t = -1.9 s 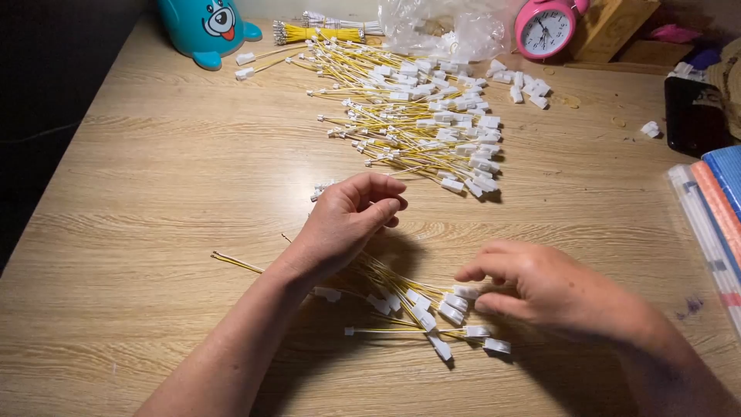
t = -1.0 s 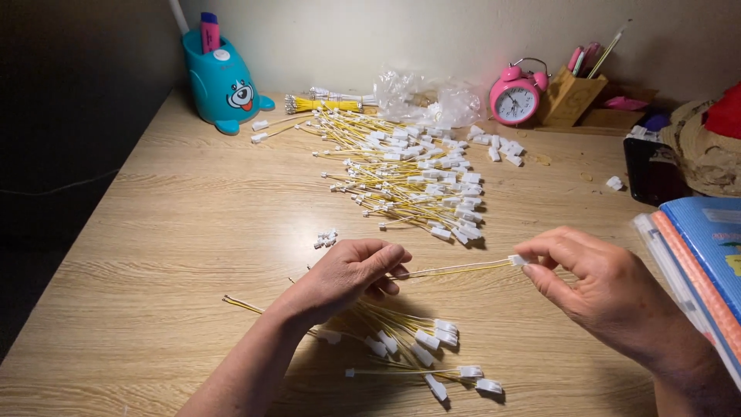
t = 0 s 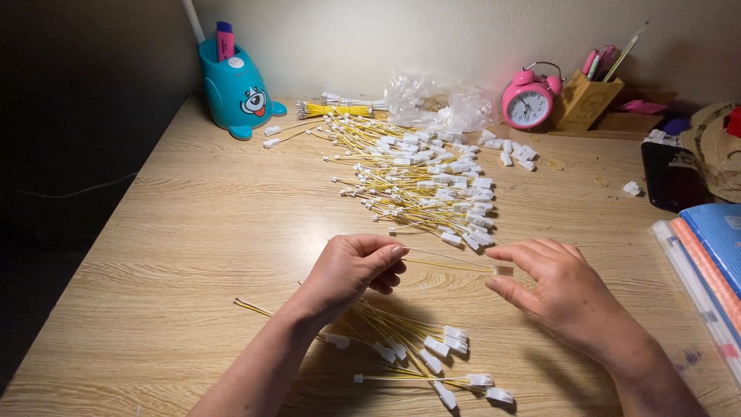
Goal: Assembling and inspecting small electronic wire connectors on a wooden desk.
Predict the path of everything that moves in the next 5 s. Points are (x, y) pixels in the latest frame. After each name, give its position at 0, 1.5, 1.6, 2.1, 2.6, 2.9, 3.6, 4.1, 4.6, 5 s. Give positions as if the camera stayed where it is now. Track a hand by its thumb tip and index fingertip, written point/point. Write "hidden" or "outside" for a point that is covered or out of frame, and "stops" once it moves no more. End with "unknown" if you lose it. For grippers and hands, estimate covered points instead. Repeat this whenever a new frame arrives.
yellow and white wire pair with white plug: (454, 262) (443, 261) (443, 261) (450, 261) (461, 256) (462, 246) (469, 249) (473, 247) (476, 246) (480, 245)
tiny white connector housing: hidden hidden hidden (397, 243) (401, 243) (400, 243) (406, 246) (408, 249) stops
left hand: (402, 250)/(408, 257) (345, 239)/(337, 237) (345, 239)/(340, 235) (396, 240)/(401, 232) (396, 238)/(402, 238) (393, 238)/(399, 237) (402, 243)/(407, 238) (405, 246)/(409, 241) (405, 249)/(410, 245) (406, 252)/(407, 243)
right hand: (491, 286)/(488, 259) (418, 256)/(413, 257) (418, 256)/(413, 257) (421, 260)/(416, 258) (425, 253)/(424, 254) (425, 241)/(427, 246) (427, 245)/(432, 249) (430, 246)/(435, 252) (429, 245)/(438, 254) (431, 243)/(444, 256)

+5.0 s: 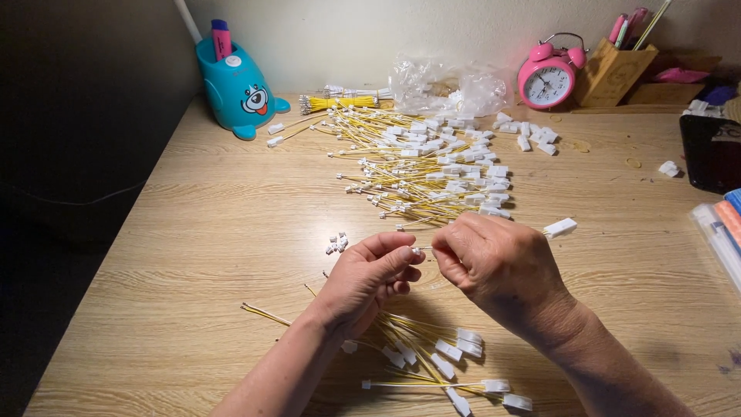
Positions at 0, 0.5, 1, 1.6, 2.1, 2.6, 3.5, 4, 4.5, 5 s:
yellow and white wire pair with white plug: (489, 242) (489, 242) (489, 243) (485, 248) (448, 252) (454, 250) (482, 240) stops
right hand: (435, 241)/(450, 255) (434, 241)/(448, 252) (432, 245)/(452, 258) (428, 253)/(442, 262) (432, 266)/(420, 266) (424, 271)/(417, 271) (432, 244)/(437, 254) stops

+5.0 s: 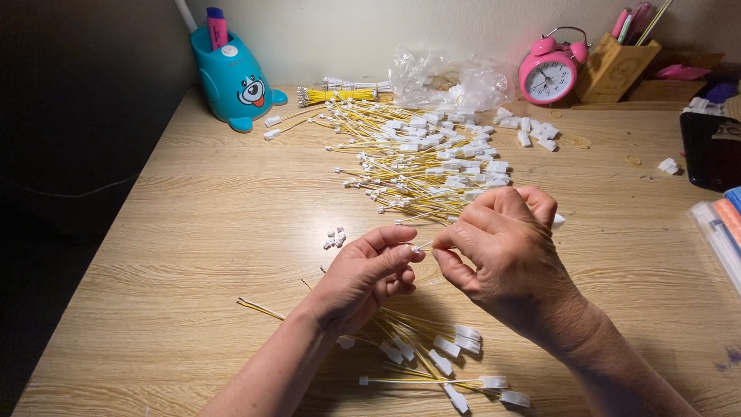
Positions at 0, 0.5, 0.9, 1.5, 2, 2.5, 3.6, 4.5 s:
yellow and white wire pair with white plug: (485, 235) (486, 239) (487, 239) (455, 227) (430, 207) (436, 217) hidden hidden
yellow and white wire pair with white plug: hidden hidden hidden hidden hidden (418, 319) (419, 280) (452, 269)
tiny white connector housing: (417, 249) (417, 250) (417, 252) (400, 239) hidden hidden hidden hidden
left hand: (411, 253)/(412, 236) (412, 255)/(412, 238) (414, 254)/(414, 238) (400, 241)/(402, 225) (371, 218)/(372, 205) (394, 236)/(395, 222) (448, 289)/(444, 277) (418, 269)/(419, 270)
right hand: (440, 239)/(442, 255) (437, 241)/(441, 255) (432, 242)/(442, 258) (430, 243)/(432, 244) (431, 190)/(433, 182) (460, 339)/(453, 323) (459, 296)/(459, 284) (499, 277)/(494, 266)

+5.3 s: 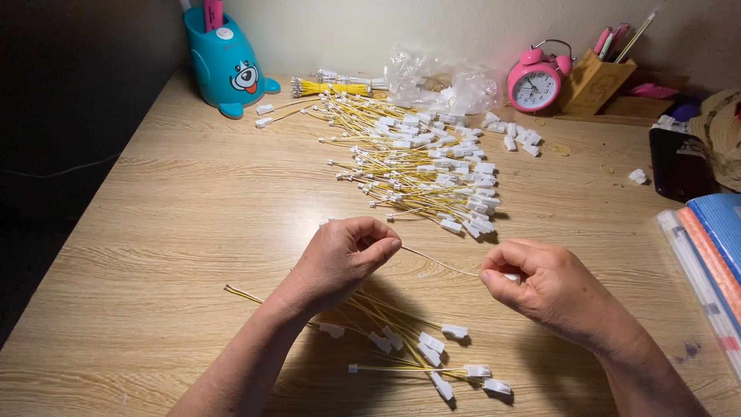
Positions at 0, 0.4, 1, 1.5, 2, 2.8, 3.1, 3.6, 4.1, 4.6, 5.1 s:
yellow and white wire pair with white plug: (450, 266) (462, 259) (456, 261) (449, 253) (450, 256) (447, 258) (447, 259) (449, 255) (461, 250) (468, 246) (469, 245)
left hand: (396, 242)/(396, 253) (396, 252)/(396, 260) (407, 260)/(403, 265) (399, 257)/(398, 258) (333, 215)/(338, 206) (335, 223)/(330, 219) (338, 226)/(333, 220) (377, 216)/(376, 198) (394, 226)/(397, 237) (396, 229)/(400, 238) (397, 231)/(401, 241)
right hand: (488, 279)/(491, 286) (504, 262)/(509, 277) (419, 260)/(410, 259) (421, 256)/(414, 256) (422, 256)/(419, 256) (420, 257)/(414, 258) (420, 257)/(413, 257) (419, 253)/(415, 253) (423, 250)/(421, 254) (427, 246)/(427, 250) (425, 245)/(423, 248)

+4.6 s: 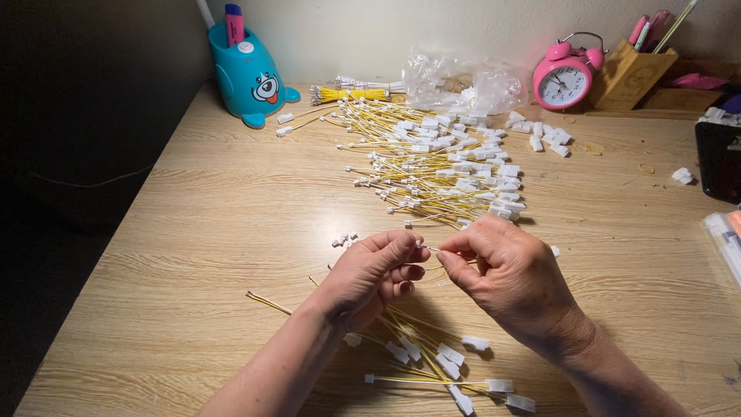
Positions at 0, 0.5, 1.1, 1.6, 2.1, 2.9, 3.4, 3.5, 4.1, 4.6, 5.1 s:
yellow and white wire pair with white plug: (486, 255) (487, 254) (487, 254) (493, 252) (501, 249) (508, 246) stops
right hand: (443, 254)/(443, 258) (441, 253)/(439, 256) (444, 252)/(443, 258) (445, 251)/(447, 257) (449, 247)/(453, 258) stops

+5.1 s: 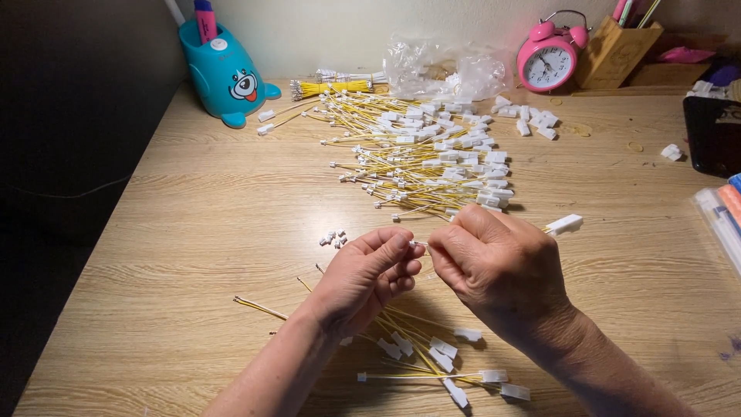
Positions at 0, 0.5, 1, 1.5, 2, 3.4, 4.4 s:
left hand: (406, 238)/(410, 240) (406, 240)/(411, 243) (409, 246)/(412, 237) (407, 241)/(411, 241) (408, 244)/(411, 239) (411, 249)/(412, 233) (414, 248)/(417, 256)

